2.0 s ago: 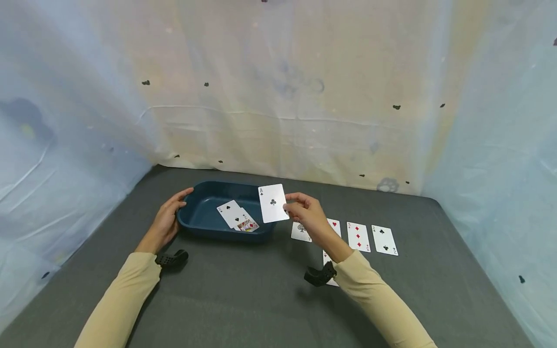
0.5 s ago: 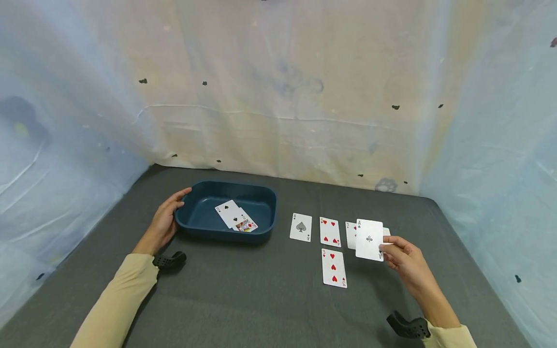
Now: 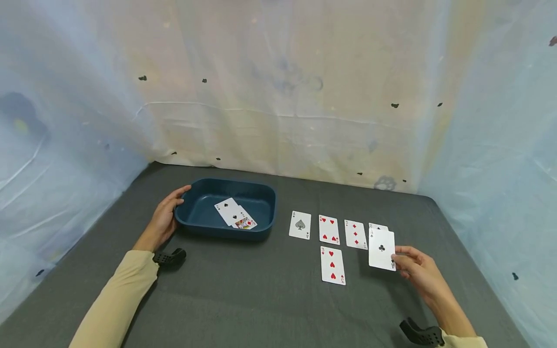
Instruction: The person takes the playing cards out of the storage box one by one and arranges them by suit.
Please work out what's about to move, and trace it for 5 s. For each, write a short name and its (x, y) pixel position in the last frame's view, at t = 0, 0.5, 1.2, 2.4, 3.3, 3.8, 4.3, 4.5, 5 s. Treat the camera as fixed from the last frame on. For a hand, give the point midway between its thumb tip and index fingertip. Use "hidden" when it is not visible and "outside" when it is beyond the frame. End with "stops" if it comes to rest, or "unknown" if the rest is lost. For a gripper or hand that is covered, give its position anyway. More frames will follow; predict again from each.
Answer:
ace of clubs card: (382, 248) (390, 266) (390, 273) stops
right hand: (387, 255) (399, 272) (400, 279) (386, 252) (344, 221) (308, 217) (274, 206) (264, 205) (242, 198)

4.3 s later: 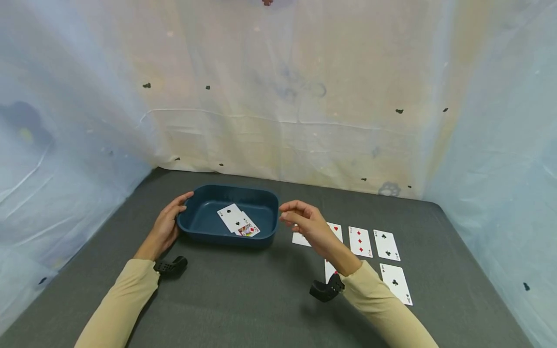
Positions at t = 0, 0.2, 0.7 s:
right hand: (278, 213) (267, 212) (245, 204)

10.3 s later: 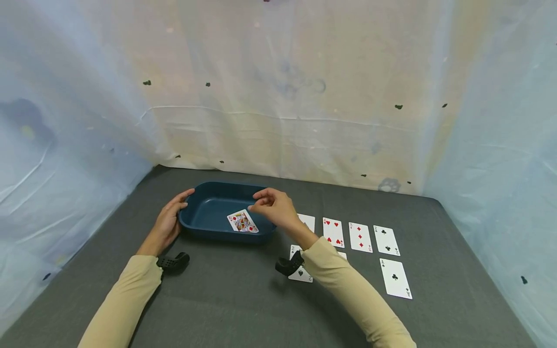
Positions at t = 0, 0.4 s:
right hand: (246, 204) (235, 208)

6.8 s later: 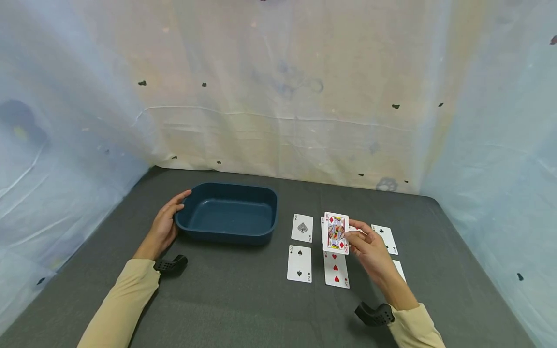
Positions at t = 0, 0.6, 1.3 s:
jack of diamonds card: (336, 233) (361, 253) (364, 265)
right hand: (342, 230) (368, 248) (370, 262)

